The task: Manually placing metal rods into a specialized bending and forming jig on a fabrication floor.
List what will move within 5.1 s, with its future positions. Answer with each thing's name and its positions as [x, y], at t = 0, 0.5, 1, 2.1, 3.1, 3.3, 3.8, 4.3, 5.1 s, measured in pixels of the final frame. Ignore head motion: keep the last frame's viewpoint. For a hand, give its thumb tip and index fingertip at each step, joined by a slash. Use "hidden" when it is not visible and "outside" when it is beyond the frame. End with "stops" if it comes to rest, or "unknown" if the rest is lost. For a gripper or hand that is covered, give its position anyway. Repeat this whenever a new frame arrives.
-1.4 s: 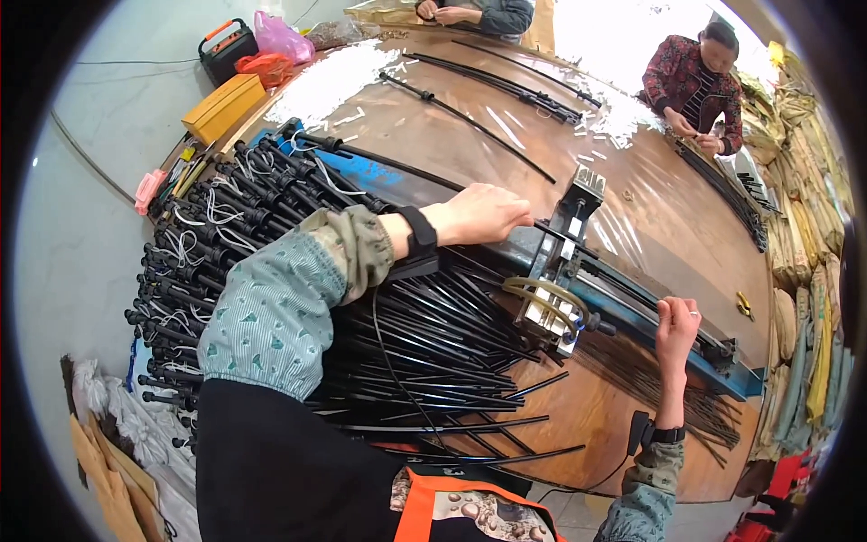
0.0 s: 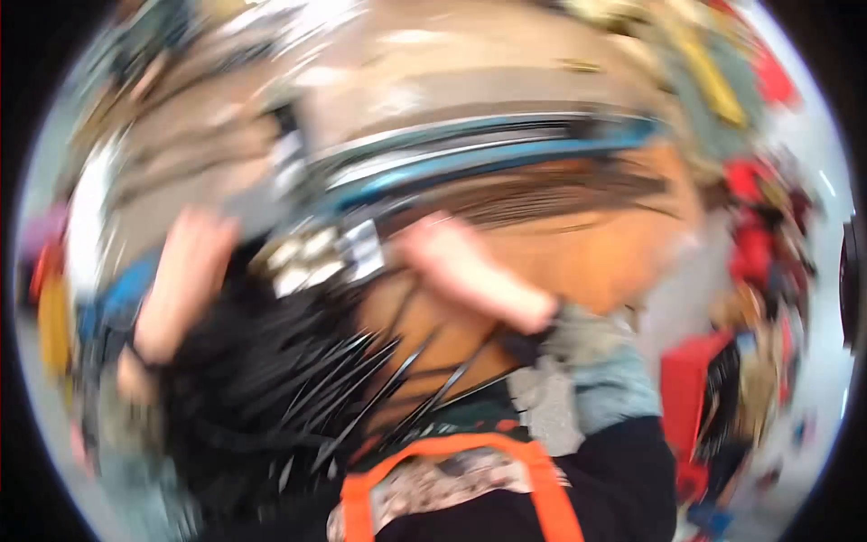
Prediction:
black umbrella shaft: hidden hidden [271, 304] [345, 182] [124, 252] [81, 240] [88, 289] [146, 263] [196, 216]
long coil spring: hidden [577, 243] [592, 239] [587, 194] [406, 122] [379, 56] [223, 79] [367, 146] hidden
thin steel guide rod: hidden hidden hidden hidden hidden [462, 135] [432, 131] [459, 123] [483, 123]
left hand: [220, 252]/[225, 244] [264, 285]/[273, 272] [269, 320]/[283, 301] [364, 196]/[389, 171] [172, 207]/[172, 180] [119, 207]/[113, 180] [100, 278]/[91, 257] [182, 249]/[179, 236] [275, 183]/[268, 187]
right hand: [416, 257]/[414, 253] [384, 278]/[379, 268] [395, 272]/[390, 271] [482, 194]/[488, 162] [475, 176]/[466, 159] [353, 156]/[349, 151] [257, 170]/[262, 167] [437, 132]/[438, 129] [477, 133]/[480, 129]

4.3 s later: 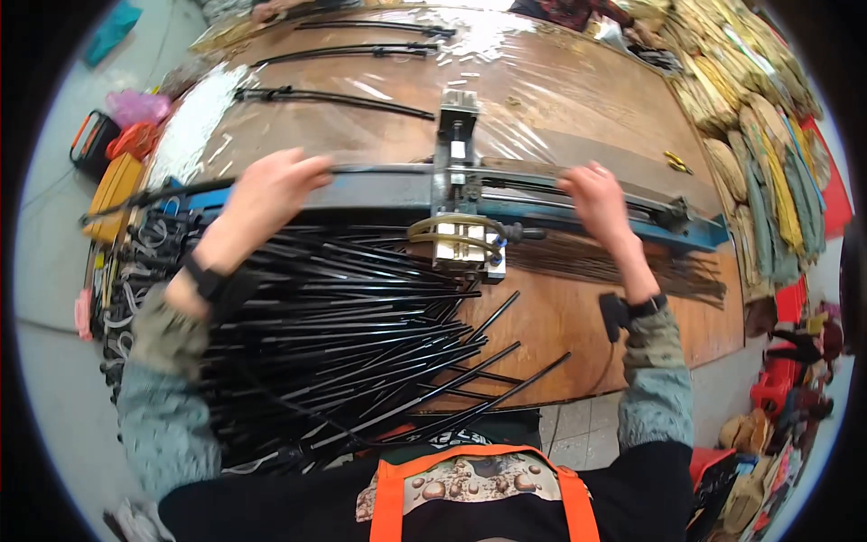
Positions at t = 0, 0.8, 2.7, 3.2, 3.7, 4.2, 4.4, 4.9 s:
black umbrella shaft: [278, 173] [337, 161] hidden hidden hidden hidden hidden hidden
black umbrella shaft: hidden hidden [427, 457] [409, 436] [399, 425] [406, 414] [421, 423] [460, 397]
long coil spring: hidden hidden [611, 313] [609, 325] [620, 335] [647, 340] [644, 345] [654, 351]
thin steel guide rod: [583, 183] [599, 190] hidden hidden hidden hidden hidden hidden
left hand: [321, 180]/[321, 167] [425, 167]/[414, 167] [357, 386]/[357, 369] [445, 442]/[449, 433] [506, 398]/[498, 392] [506, 406]/[506, 394] [460, 419]/[488, 390] [465, 401]/[491, 378]
right hand: [567, 184]/[568, 182] [596, 196]/[599, 194] [527, 288]/[518, 271] [527, 318]/[521, 295] [557, 328]/[546, 312] [596, 335]/[583, 325] [571, 341]/[558, 332] [546, 371]/[549, 353]

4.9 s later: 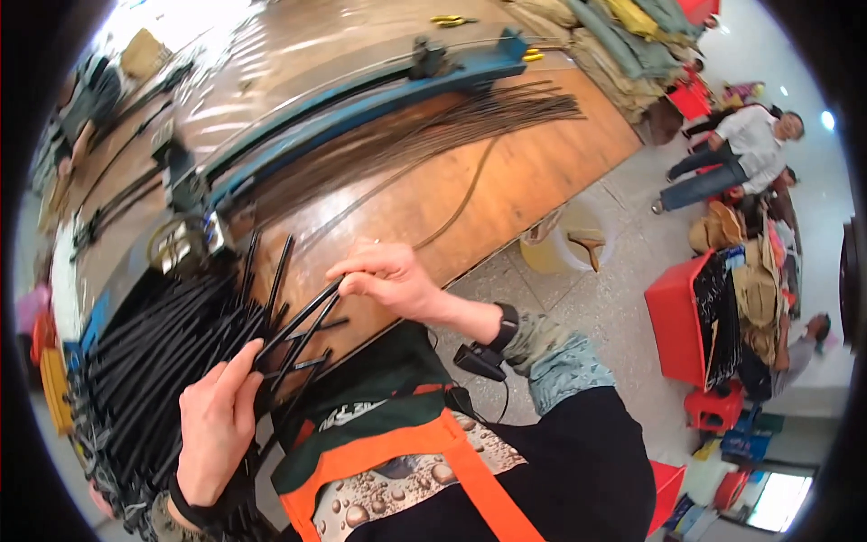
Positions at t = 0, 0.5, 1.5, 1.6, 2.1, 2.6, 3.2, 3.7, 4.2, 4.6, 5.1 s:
black umbrella shaft: [238, 375] [232, 309] [190, 171] [195, 186] [151, 220] [143, 248] [144, 241] [66, 230] [58, 315] [95, 284] [119, 257]
long coil spring: [467, 196] [484, 199] [502, 145] [493, 142] [482, 142] [469, 135] [467, 133] [239, 70] [136, 145] [258, 137] [289, 119]
thin steel guide rod: hidden hidden hidden hidden hidden hidden hidden hidden [251, 113] [286, 111] [304, 105]
left hand: [255, 376]/[258, 342] [231, 333]/[243, 318] [213, 181]/[228, 157] [205, 187]/[221, 161] [158, 227]/[169, 198] [159, 252]/[166, 222] [163, 247]/[169, 218] [84, 216]/[80, 200] [68, 300]/[63, 290] [127, 258]/[124, 246] [165, 210]/[163, 214]
right hand: [340, 298]/[327, 279] [342, 259]/[325, 244] [343, 136]/[351, 115] [321, 141]/[329, 118] [305, 168]/[310, 161] [281, 178]/[284, 164] [283, 182]/[281, 158] [239, 139]/[236, 136] [167, 198]/[169, 192] [293, 110]/[291, 107] [327, 97]/[330, 94]

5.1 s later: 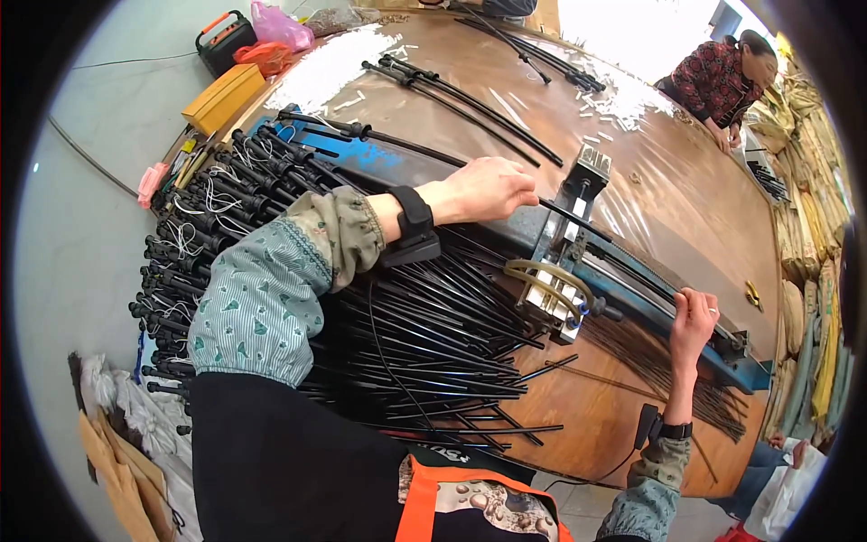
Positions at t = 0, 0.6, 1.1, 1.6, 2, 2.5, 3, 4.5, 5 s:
black umbrella shaft: [454, 161] [472, 171] [485, 172] hidden hidden hidden hidden hidden hidden
black umbrella shaft: hidden hidden hidden hidden [388, 407] [394, 386] [440, 359] [526, 217] [498, 229]
long coil spring: [650, 394] [650, 394] [650, 394] [645, 398] [628, 418] [647, 417] [665, 447] [698, 422] [680, 387]
right hand: [679, 294]/[682, 295] [621, 326]/[630, 308] [606, 320]/[612, 310] [561, 386]/[557, 369] [561, 394]/[550, 379] [599, 395]/[591, 388] [594, 402]/[592, 389] [640, 339]/[649, 325] [620, 333]/[633, 318]

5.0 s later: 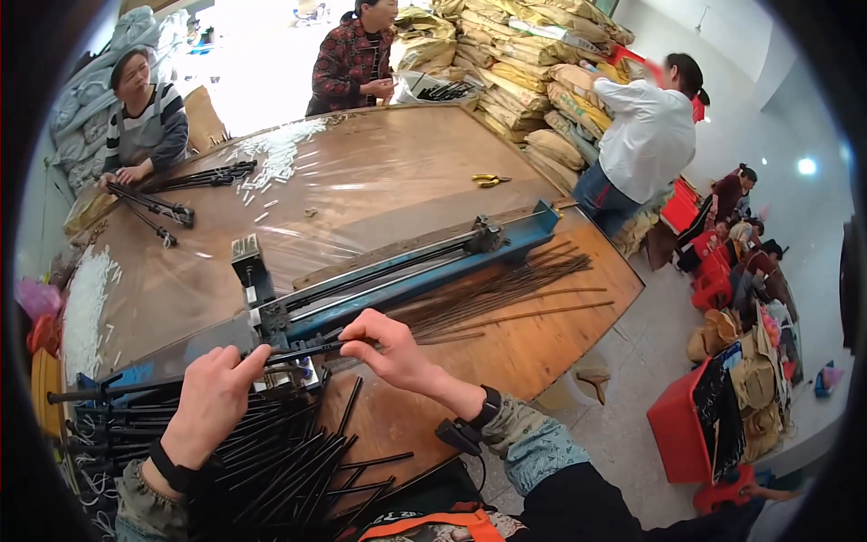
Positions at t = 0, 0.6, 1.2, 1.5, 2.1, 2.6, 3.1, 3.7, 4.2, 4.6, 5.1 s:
black umbrella shaft: [203, 371] [114, 348] [93, 370] [106, 377] [162, 349] [171, 344] [188, 341] [148, 319] [151, 312] [154, 306] hidden
black umbrella shaft: hidden hidden hidden hidden hidden hidden hidden hidden [201, 431] [211, 434] [243, 419]
long coil spring: [400, 337] [292, 237] [195, 257] [236, 291] [345, 272] hidden hidden hidden hidden hidden hidden
long coil spring: hidden hidden hidden hidden hidden hidden hidden [459, 327] [429, 341] [426, 369] [469, 339]
thin steel guide rod: hidden [373, 258] [336, 268] [352, 262] [372, 263] stops
left hand: [245, 373]/[255, 353] [142, 330]/[136, 311] [108, 358]/[102, 342] [134, 363]/[130, 351] [229, 323]/[220, 326] [231, 321]/[228, 323] [230, 322]/[223, 324] [181, 310]/[180, 296] [231, 432]/[224, 422] [271, 438]/[269, 419] [293, 421]/[289, 416]
right hand: [352, 342]/[348, 324] [324, 295]/[319, 288] [228, 308]/[230, 305] [287, 282]/[289, 278] [378, 263]/[384, 261] [377, 270]/[372, 261] [351, 340]/[345, 326] [371, 363]/[364, 358] [349, 381]/[347, 377] [348, 403]/[341, 394] [354, 398]/[337, 380]

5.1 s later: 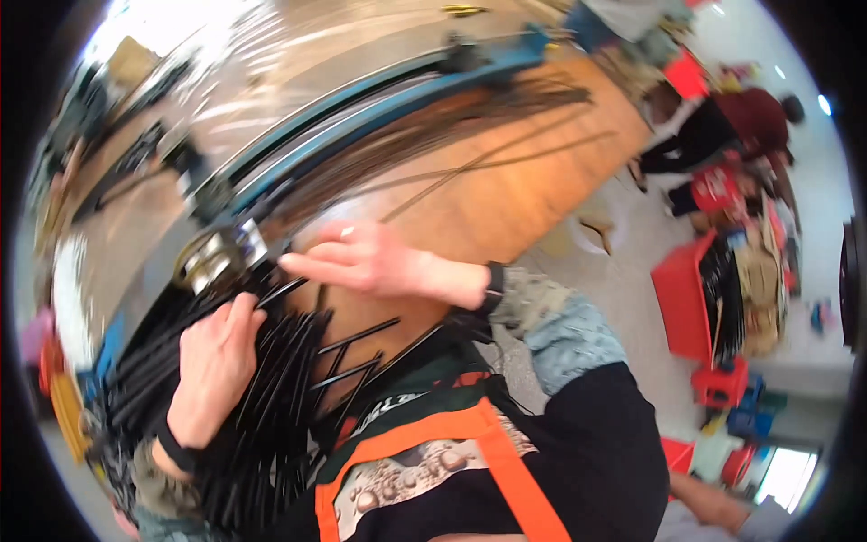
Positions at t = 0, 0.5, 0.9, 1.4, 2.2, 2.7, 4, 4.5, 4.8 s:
black umbrella shaft: [203, 332] [200, 184] [205, 204] [144, 282] [66, 309] [75, 354] [135, 283] [146, 267] [147, 262]
long coil spring: [454, 176] [491, 127] [430, 146] [383, 164] [232, 80] [142, 160] [300, 136] hidden hidden
thin steel guide rod: [312, 108] [312, 108] [312, 108] [312, 108] [312, 108] [247, 136] [326, 117] [331, 101] hidden
left hand: [257, 316]/[252, 310] [244, 183]/[257, 150] [241, 194]/[245, 174] [185, 253]/[184, 231] [85, 265]/[76, 249] [81, 336]/[73, 326] [189, 222]/[186, 231] [184, 224]/[178, 232] [180, 226]/[175, 229]
right hand: [324, 269]/[296, 252] [407, 134]/[406, 108] [356, 154]/[355, 119] [330, 172]/[327, 159] [268, 147]/[262, 143] [171, 207]/[176, 201] [333, 110]/[341, 109] [325, 190]/[307, 175] [305, 203]/[297, 190]

